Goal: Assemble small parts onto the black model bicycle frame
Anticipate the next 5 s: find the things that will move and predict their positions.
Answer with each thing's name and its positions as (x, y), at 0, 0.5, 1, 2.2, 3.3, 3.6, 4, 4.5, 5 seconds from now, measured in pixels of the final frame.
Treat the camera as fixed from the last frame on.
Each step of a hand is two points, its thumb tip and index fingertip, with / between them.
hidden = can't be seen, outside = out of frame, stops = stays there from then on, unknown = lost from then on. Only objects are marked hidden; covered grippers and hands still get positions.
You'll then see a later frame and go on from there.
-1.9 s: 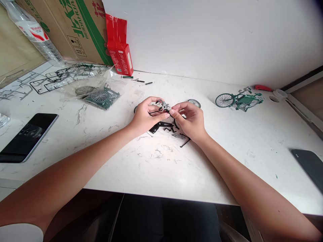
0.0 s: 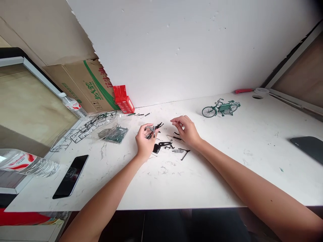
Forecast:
black model bicycle frame: (154, 130) (153, 129) (154, 129) (155, 164) (161, 166) stops
small thin black bicycle part: (178, 138) (176, 135) (175, 133) hidden (180, 172) (178, 170) stops
left hand: (158, 130)/(153, 126) (158, 128)/(152, 126) (160, 130)/(153, 125) (158, 164)/(154, 155) (164, 168)/(153, 151) (164, 169)/(153, 152) (164, 169)/(152, 150) (165, 171)/(153, 152) (167, 170)/(154, 152)
right hand: (174, 122)/(171, 123) (174, 138)/(175, 139) (179, 132)/(178, 136) unknown

